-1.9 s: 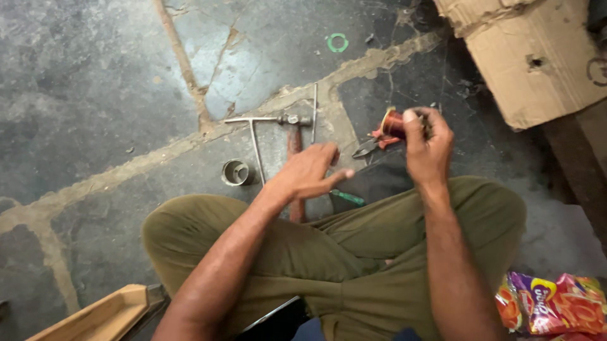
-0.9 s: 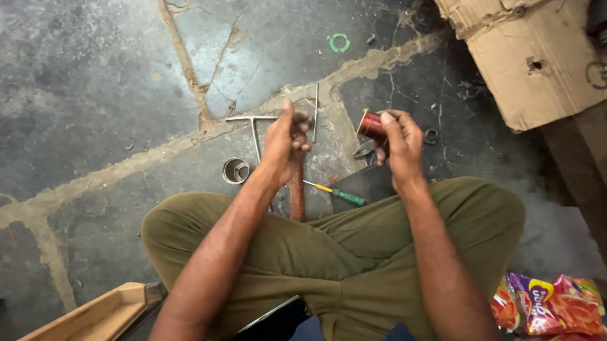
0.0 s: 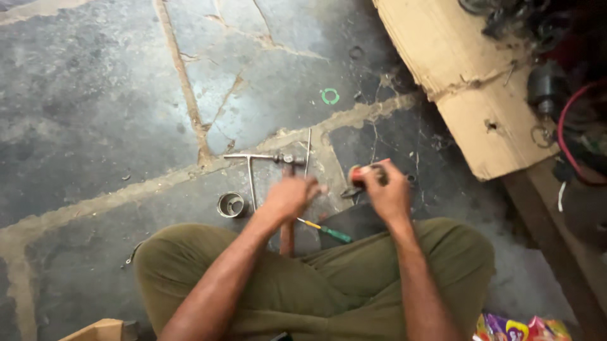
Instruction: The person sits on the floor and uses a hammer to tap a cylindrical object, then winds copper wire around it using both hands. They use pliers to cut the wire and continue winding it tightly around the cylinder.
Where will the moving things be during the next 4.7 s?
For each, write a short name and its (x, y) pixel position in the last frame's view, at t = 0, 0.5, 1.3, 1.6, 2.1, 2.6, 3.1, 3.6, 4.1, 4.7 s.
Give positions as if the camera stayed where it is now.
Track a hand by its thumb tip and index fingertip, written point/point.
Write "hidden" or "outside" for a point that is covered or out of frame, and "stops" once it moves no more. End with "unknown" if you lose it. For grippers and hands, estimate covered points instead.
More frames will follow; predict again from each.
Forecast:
copper wire spool: (364, 175) (401, 168) (360, 171) (377, 174) (343, 188) (353, 198) (362, 170) (353, 214) (368, 167) (365, 166)
left hand: (324, 190)/(315, 186) (323, 169)/(320, 169) (318, 171)/(308, 163) (329, 171)/(324, 169) (318, 169)/(304, 168) (305, 157)/(318, 163) (322, 175)/(314, 164) (328, 191)/(325, 199) (311, 158)/(318, 165) (322, 175)/(310, 166)
right hand: (367, 171)/(368, 169) (418, 160)/(393, 166) (363, 165)/(363, 167) (394, 162)/(371, 169) (342, 183)/(349, 179) (360, 177)/(345, 186) (379, 163)/(356, 170) (351, 197)/(344, 203) (373, 163)/(367, 162) (373, 163)/(363, 166)

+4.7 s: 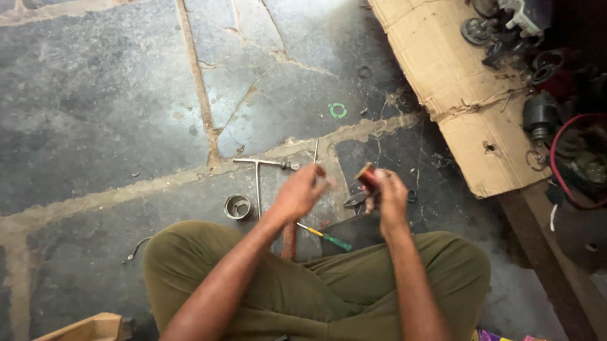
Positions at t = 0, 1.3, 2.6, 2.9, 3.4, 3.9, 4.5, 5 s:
copper wire spool: (370, 177) (371, 196) (391, 184) (345, 213) (372, 186) (353, 211) (353, 208) (390, 182)
left hand: (329, 183)/(317, 174) (340, 188)/(339, 194) (347, 218)/(339, 214) (297, 152)/(307, 165) (343, 202)/(330, 196) (318, 164)/(326, 173) (300, 152)/(303, 165) (341, 224)/(327, 215)
right hand: (378, 175)/(368, 177) (385, 178)/(366, 186) (410, 175)/(385, 180) (353, 199)/(341, 212) (386, 176)/(367, 184) (361, 194)/(350, 205) (359, 194)/(343, 208) (397, 172)/(391, 176)

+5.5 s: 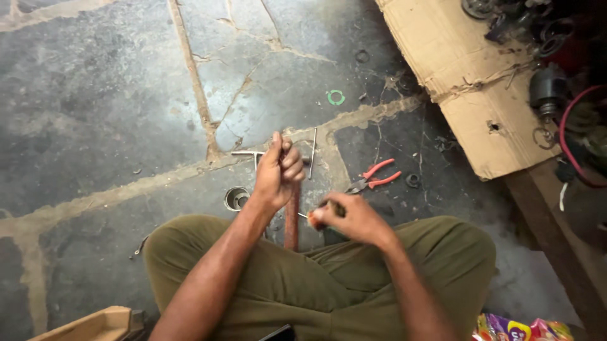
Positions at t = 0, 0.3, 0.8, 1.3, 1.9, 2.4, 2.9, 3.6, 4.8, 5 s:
copper wire spool: (322, 216) (369, 169) (342, 196) (362, 178) (320, 205) (331, 228) (381, 168) (363, 185) (382, 171) (370, 174)
bundle of loose copper wire: hidden hidden hidden hidden hidden hidden hidden hidden (333, 194) (318, 182)
left hand: (282, 137)/(295, 149) (333, 179)/(322, 173) (292, 142)/(301, 151) (341, 197)/(333, 188) (297, 144)/(303, 156) (322, 161)/(313, 158) (345, 202)/(340, 202) (311, 151)/(323, 175) (344, 199)/(336, 197) (316, 154)/(321, 156)
right hand: (324, 211)/(327, 205) (372, 163)/(370, 163) (346, 186)/(337, 192) (379, 163)/(357, 173) (324, 191)/(320, 205) (331, 213)/(327, 223) (391, 158)/(384, 160) (373, 172)/(361, 180) (405, 157)/(374, 171) (386, 161)/(363, 176)

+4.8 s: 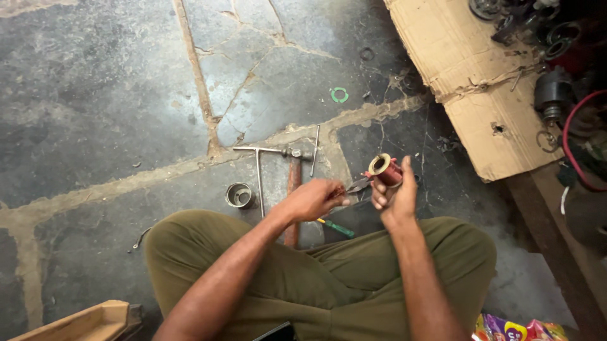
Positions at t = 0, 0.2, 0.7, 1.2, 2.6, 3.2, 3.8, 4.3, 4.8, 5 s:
copper wire spool: (386, 170) (374, 173) (357, 178) (371, 175) (340, 202) (382, 173) (381, 170) (341, 199) (364, 185) (370, 183)
bundle of loose copper wire: (336, 192) (321, 180) (282, 148) hidden (271, 156) hidden hidden hidden hidden (332, 191)
left hand: (347, 198)/(338, 196) (320, 152)/(325, 154) (298, 138)/(301, 152) (315, 151)/(317, 159) (268, 129)/(276, 137) (331, 165)/(333, 169) (334, 173)/(330, 169) (307, 144)/(315, 156) (337, 173)/(330, 171) (348, 198)/(336, 196)
right hand: (409, 157)/(377, 170) (390, 160)/(367, 175) (369, 166)/(354, 180) (392, 161)/(364, 172) (349, 189)/(343, 196) (396, 163)/(377, 174) (397, 161)/(374, 167) (352, 184)/(339, 195) (382, 169)/(361, 180) (385, 166)/(365, 176)

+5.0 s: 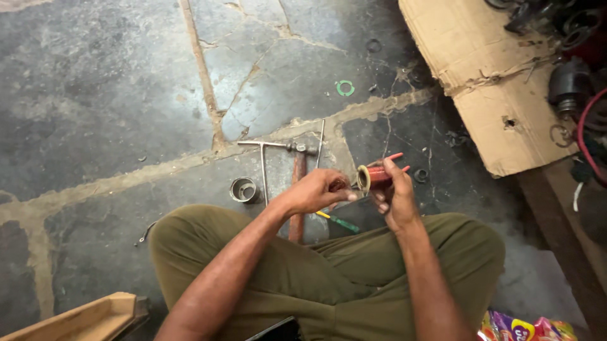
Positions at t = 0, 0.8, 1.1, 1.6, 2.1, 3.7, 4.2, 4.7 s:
copper wire spool: (375, 178) (358, 188) (345, 203) (391, 165) (343, 182) (373, 160) (327, 176) (337, 202)
bundle of loose copper wire: (336, 186) (274, 141) (262, 137) (265, 138) (268, 140) (336, 175) (323, 169) (313, 165)
left hand: (352, 193)/(341, 191) (283, 125)/(286, 141) (279, 124)/(282, 138) (334, 157)/(335, 160) (285, 126)/(291, 131) (348, 187)/(342, 192) unknown
right hand: (390, 161)/(370, 171) (363, 177)/(349, 185) (338, 200)/(348, 199) (408, 157)/(381, 165) (350, 175)/(341, 186) (396, 158)/(381, 161) (342, 171)/(330, 178) (337, 211)/(341, 194)

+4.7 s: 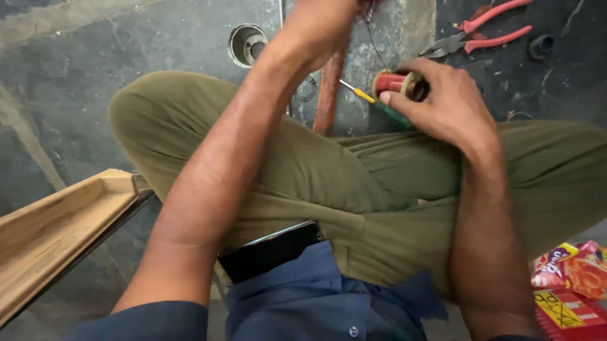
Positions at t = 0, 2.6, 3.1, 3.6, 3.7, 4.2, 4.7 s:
copper wire spool: (396, 86) (438, 78) stops
bundle of loose copper wire: (365, 8) (456, 31) (439, 19) (421, 6) (417, 3) (444, 8) (441, 45)
left hand: outside (422, 43)/(427, 51) (421, 59)/(421, 49) unknown
right hand: (389, 96)/(401, 67) (456, 33)/(450, 39) (491, 32)/(477, 30) (397, 76)/(393, 70) (421, 77)/(418, 67) (437, 47)/(431, 46) (449, 40)/(444, 41)

